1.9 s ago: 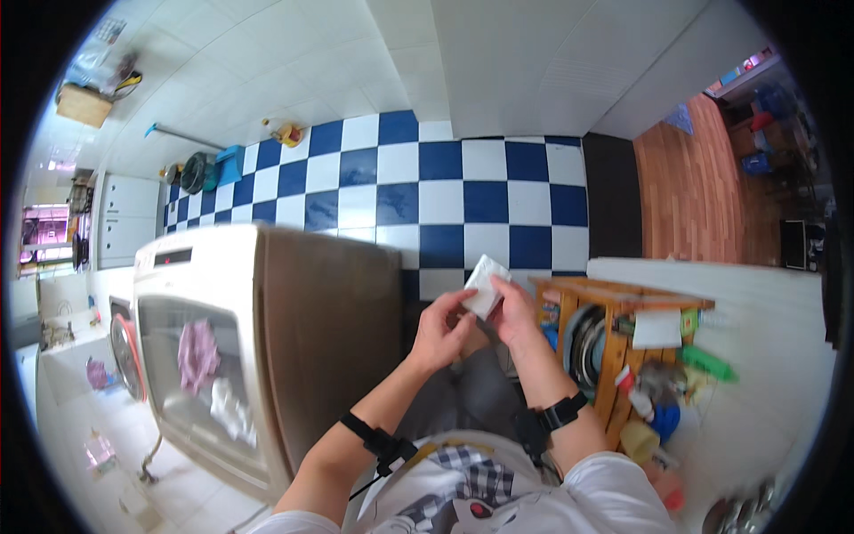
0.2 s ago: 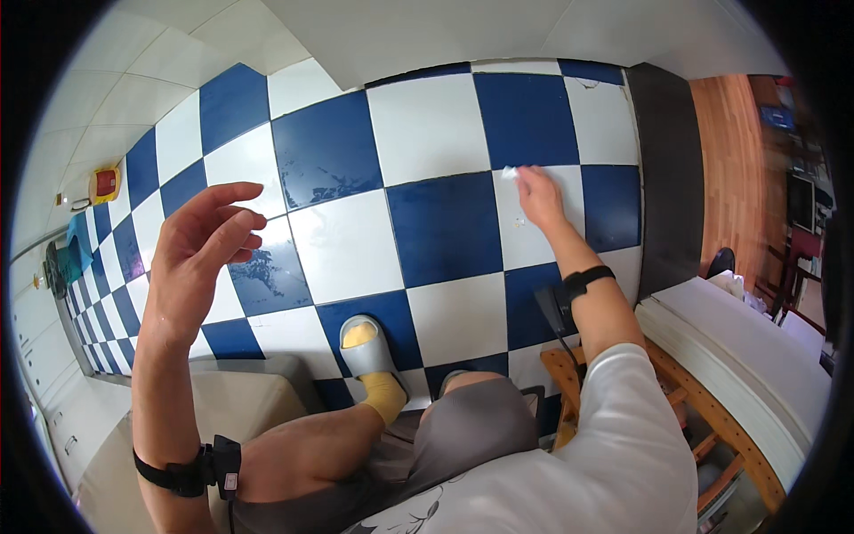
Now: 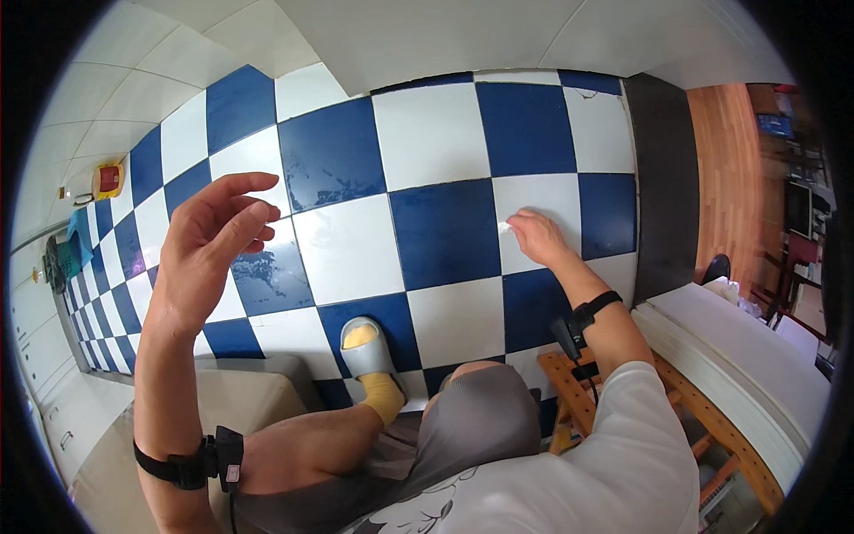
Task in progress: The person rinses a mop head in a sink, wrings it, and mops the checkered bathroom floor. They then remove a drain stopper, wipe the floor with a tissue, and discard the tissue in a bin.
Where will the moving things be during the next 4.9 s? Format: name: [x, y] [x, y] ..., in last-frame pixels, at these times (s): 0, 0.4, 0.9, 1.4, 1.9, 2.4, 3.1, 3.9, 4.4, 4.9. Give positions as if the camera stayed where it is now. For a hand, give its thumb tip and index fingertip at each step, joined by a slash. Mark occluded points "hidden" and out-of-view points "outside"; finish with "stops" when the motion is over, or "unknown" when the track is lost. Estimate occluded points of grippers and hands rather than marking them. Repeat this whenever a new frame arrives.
white tissue: [504, 227] [559, 176] [555, 260] [509, 235] [500, 235] [551, 225] [463, 227] [507, 268] [492, 274] [473, 280]
left hand: [264, 203]/[275, 183] [246, 208]/[250, 200] [257, 251]/[260, 246] [257, 256]/[263, 250] [267, 263]/[264, 253] [266, 276]/[261, 262] [269, 278]/[262, 261] [275, 269]/[268, 252] [279, 270]/[273, 254] [283, 279]/[275, 260]
right hand: [518, 220]/[514, 218] [561, 184]/[560, 178] [558, 252]/[561, 249] [517, 232]/[513, 226] [507, 232]/[507, 225] [554, 228]/[560, 225] [481, 225]/[473, 227] [519, 263]/[515, 262] [502, 274]/[497, 265] [483, 286]/[478, 280]

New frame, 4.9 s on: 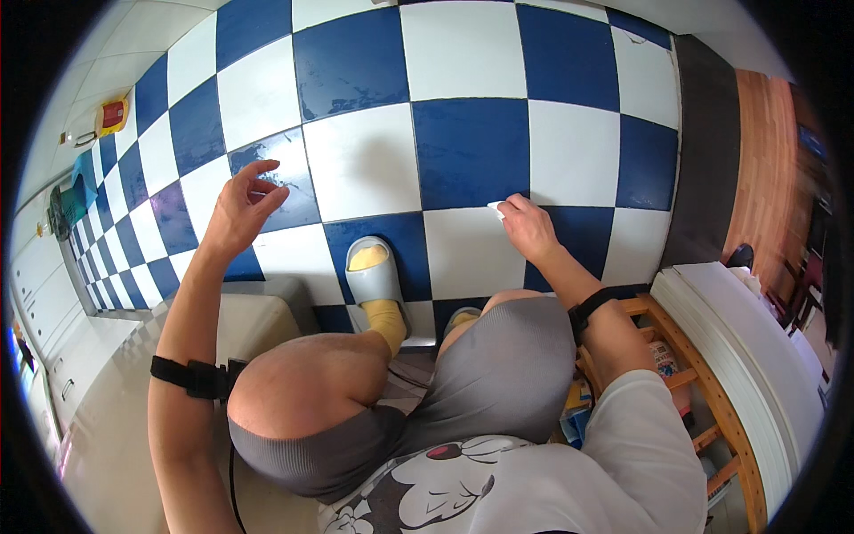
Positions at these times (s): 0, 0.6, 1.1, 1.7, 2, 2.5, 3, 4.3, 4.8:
white tissue: [496, 208] [569, 191] [495, 217] [546, 213] [539, 205] [553, 180] [521, 223] [469, 233] [542, 257]
left hand: [284, 187]/[278, 169] [278, 193]/[271, 173] [282, 196]/[276, 174] [273, 203]/[266, 179] [279, 203]/[272, 180] [279, 202]/[272, 179] [282, 201]/[276, 179] [293, 204]/[281, 179] [275, 260]/[272, 238]
right hand: [507, 217]/[503, 209] [569, 188]/[571, 185] [505, 217]/[503, 212] [542, 213]/[545, 210] [542, 206]/[544, 200] [553, 184]/[549, 179] [523, 227]/[520, 219] [483, 233]/[480, 231] [542, 254]/[542, 251]

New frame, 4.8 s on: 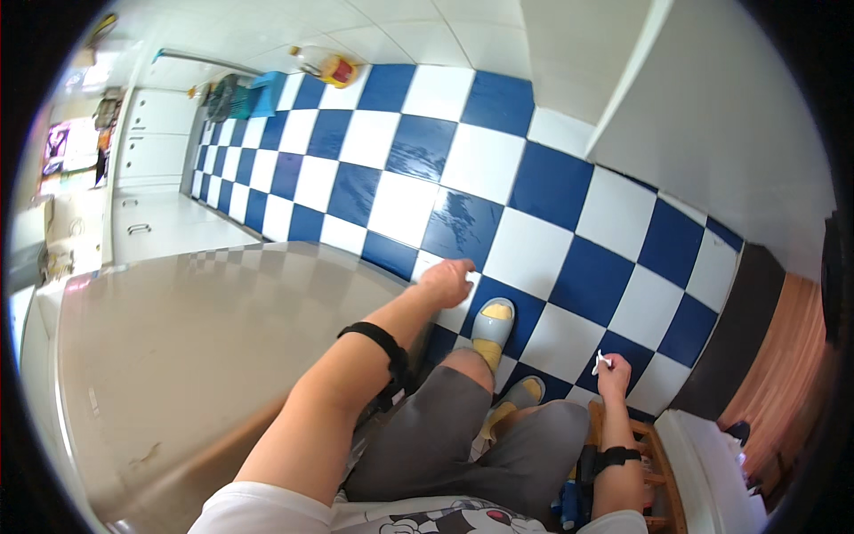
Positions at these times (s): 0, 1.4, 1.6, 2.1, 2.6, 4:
white tissue: [600, 362] outside outside outside outside outside
left hand: [471, 282]/[469, 267] outside outside outside outside outside
right hand: [602, 360]/[603, 358] outside outside outside outside outside

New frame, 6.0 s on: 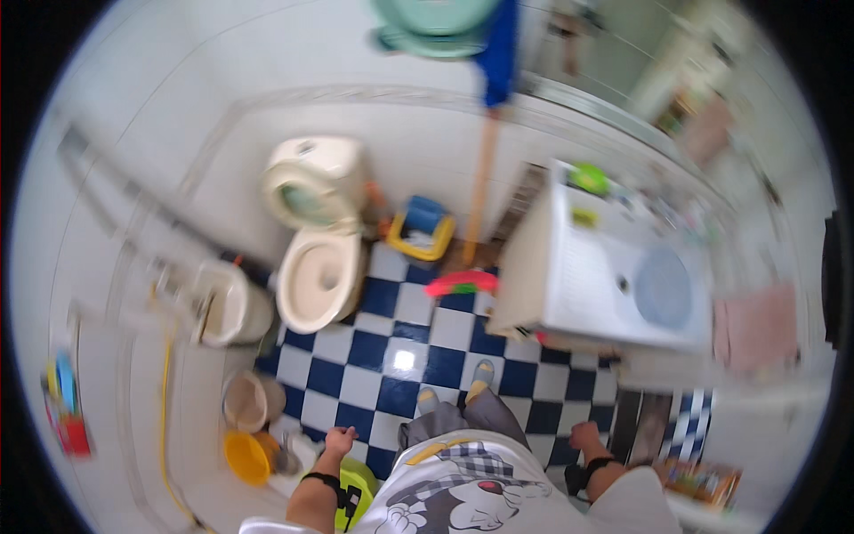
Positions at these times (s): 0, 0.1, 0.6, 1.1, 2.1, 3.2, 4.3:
left hand: [354, 427]/[355, 435] [360, 414]/[360, 423] [566, 358]/[566, 356] [736, 366]/[748, 344] [792, 318]/[796, 297] [793, 326]/[794, 315] unknown
right hand: [570, 435]/[573, 437] [572, 451]/[573, 454] [581, 486]/[577, 489] [632, 466]/[628, 466] [665, 474]/[664, 474] [724, 446]/[723, 446] [708, 485]/[707, 489]

